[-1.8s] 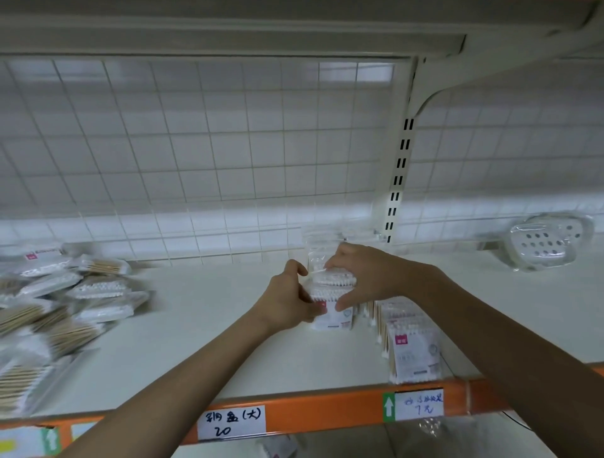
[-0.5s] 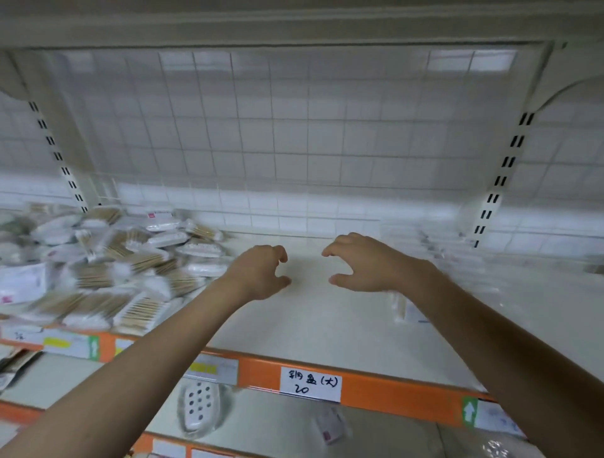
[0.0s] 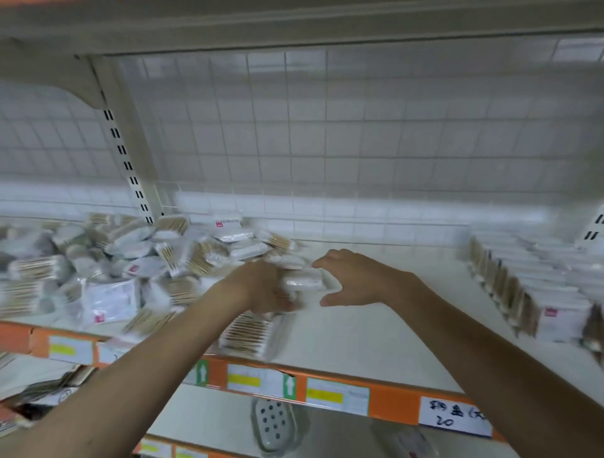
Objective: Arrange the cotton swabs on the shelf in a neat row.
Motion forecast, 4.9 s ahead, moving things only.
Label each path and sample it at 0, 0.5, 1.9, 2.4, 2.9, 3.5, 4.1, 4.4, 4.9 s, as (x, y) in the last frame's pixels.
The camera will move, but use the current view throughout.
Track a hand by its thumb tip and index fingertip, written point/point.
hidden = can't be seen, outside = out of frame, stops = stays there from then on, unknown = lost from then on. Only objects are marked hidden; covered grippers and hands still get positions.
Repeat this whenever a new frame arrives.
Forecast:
cotton swab pack: (304, 280) (312, 285) (492, 296) (518, 315) (511, 319) (577, 332) hidden hidden hidden
cotton swab pack: (278, 299) (279, 295) (471, 331) (494, 345) (520, 353) (589, 367) (592, 359) stops
left hand: (307, 304)/(288, 278) (292, 310)/(288, 284) (486, 325)/(461, 295) (460, 332)/(510, 297) (503, 340)/(491, 294) (516, 344)/(501, 301) (498, 326)/(480, 290) (421, 309)/(406, 274) (274, 330)/(265, 295)
right hand: (317, 300)/(312, 264) (328, 285)/(314, 273) (504, 290)/(482, 273) (522, 308)/(499, 288) (510, 351)/(491, 312) (584, 363)/(554, 313) (554, 326)/(524, 275) (461, 304)/(439, 270) (313, 298)/(300, 275)

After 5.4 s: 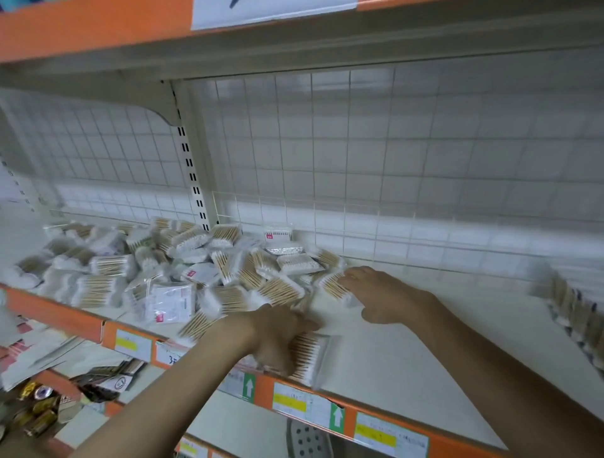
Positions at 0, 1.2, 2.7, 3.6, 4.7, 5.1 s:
cotton swab pack: (337, 286) (446, 283) (513, 270) (513, 270) hidden hidden
cotton swab pack: (304, 357) (387, 277) (524, 294) (525, 291) (527, 288) (528, 287)
left hand: (285, 366)/(318, 325) (394, 303)/(384, 253) (472, 337)/(443, 284) (453, 322)/(432, 283) (385, 312)/(369, 278) (301, 290)/(287, 261)
right hand: (366, 302)/(339, 281) (457, 283)/(458, 295) (528, 284)/(516, 256) (527, 291)/(512, 253) (426, 273)/(415, 245) (343, 277)/(340, 249)

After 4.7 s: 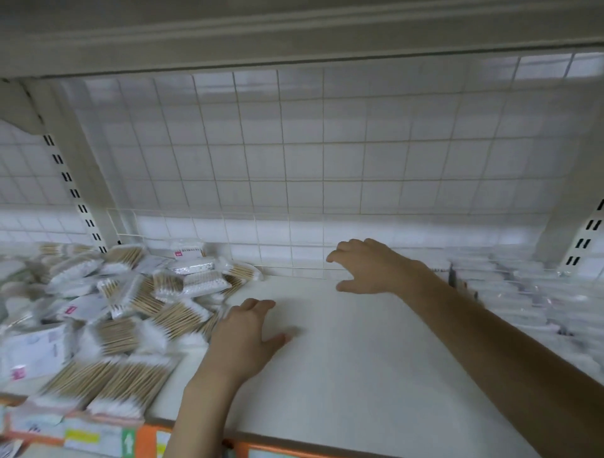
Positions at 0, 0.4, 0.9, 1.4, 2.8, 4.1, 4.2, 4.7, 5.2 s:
cotton swab pack: (243, 272) (243, 272) (238, 270) (214, 260) (194, 276) (246, 300) (246, 300) (241, 302) (243, 308)
cotton swab pack: (177, 320) (177, 320) (177, 317) (179, 317) (160, 315) (188, 293) (197, 296) (194, 316) (188, 330)
left hand: (289, 327)/(275, 292) (197, 316)/(184, 284) (188, 338)/(169, 296) (189, 325)/(174, 297) (168, 321)/(176, 295) (176, 299)/(198, 276) (186, 310)/(203, 280) (184, 330)/(213, 303) (189, 353)/(212, 303)
right hand: (332, 279)/(323, 251) (252, 293)/(251, 262) (254, 279)/(251, 263) (233, 265)/(223, 253) (216, 291)/(196, 262) (249, 313)/(250, 277) (250, 314)/(250, 278) (248, 316)/(243, 281) (252, 322)/(247, 285)

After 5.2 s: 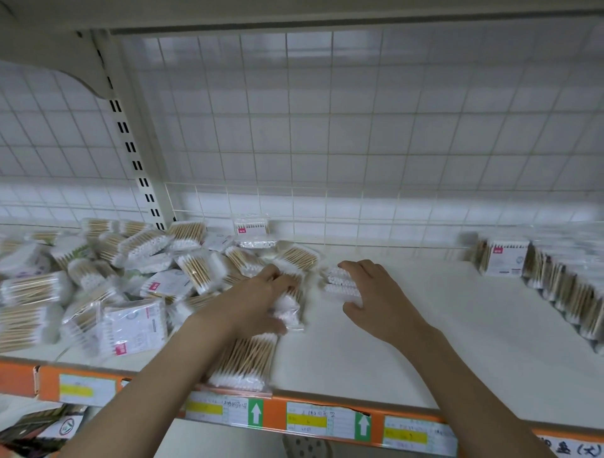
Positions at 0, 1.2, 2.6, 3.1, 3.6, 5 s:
cotton swab pack: (340, 282) (465, 306) (547, 241) (581, 254) (557, 263) hidden
cotton swab pack: (286, 304) (388, 297) (535, 291) (554, 295) (563, 295) hidden
left hand: (288, 327)/(301, 278) (400, 292)/(394, 267) (544, 286)/(540, 256) (570, 291)/(572, 260) (537, 275)/(523, 225) (195, 376)/(205, 332)
right hand: (347, 296)/(336, 260) (470, 309)/(444, 269) (549, 257)/(525, 213) (589, 256)/(567, 232) (549, 238)/(529, 218) (230, 389)/(226, 339)

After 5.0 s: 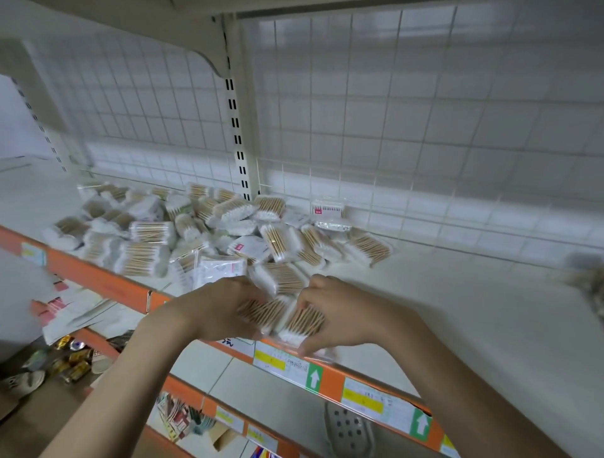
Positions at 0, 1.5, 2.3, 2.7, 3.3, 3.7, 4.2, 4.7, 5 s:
cotton swab pack: (302, 323) (349, 294) (365, 237) (359, 230) (377, 252) (460, 286) (450, 294) (536, 309) outside
cotton swab pack: (264, 313) (258, 263) (306, 281) (311, 279) (329, 281) (394, 282) (398, 289) (449, 291) (559, 328)
left hand: (265, 330)/(277, 295) (264, 268)/(263, 254) (312, 310)/(308, 268) (311, 304)/(312, 274) (334, 290)/(336, 258) (406, 277)/(405, 261) (418, 310)/(406, 261) (477, 306)/(460, 269) outside/(559, 303)
right hand: (295, 350)/(294, 306) (361, 298)/(342, 271) (385, 247)/(361, 224) (368, 238)/(368, 220) (386, 263)/(373, 239) (465, 290)/(446, 261) (440, 318)/(439, 272) (541, 310)/(521, 279) outside

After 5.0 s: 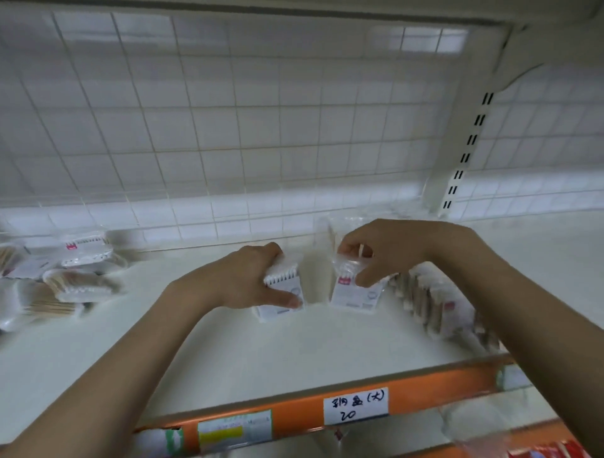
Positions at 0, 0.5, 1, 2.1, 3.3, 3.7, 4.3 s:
cotton swab pack: (357, 284) (382, 298) (384, 293) (387, 296) hidden hidden hidden
cotton swab pack: (278, 291) (325, 308) (338, 317) (341, 328) (407, 319) (406, 320) (408, 324)
left hand: (302, 299)/(280, 270) (351, 307)/(329, 280) (345, 321)/(345, 285) (343, 333)/(352, 295) (420, 321)/(409, 284) (416, 318)/(407, 272) (340, 290)/(326, 258)
right hand: (350, 279)/(338, 257) (383, 298)/(360, 267) (383, 286)/(359, 262) (386, 299)/(359, 263) (427, 269)/(404, 237) (422, 267)/(401, 242) (370, 266)/(353, 244)

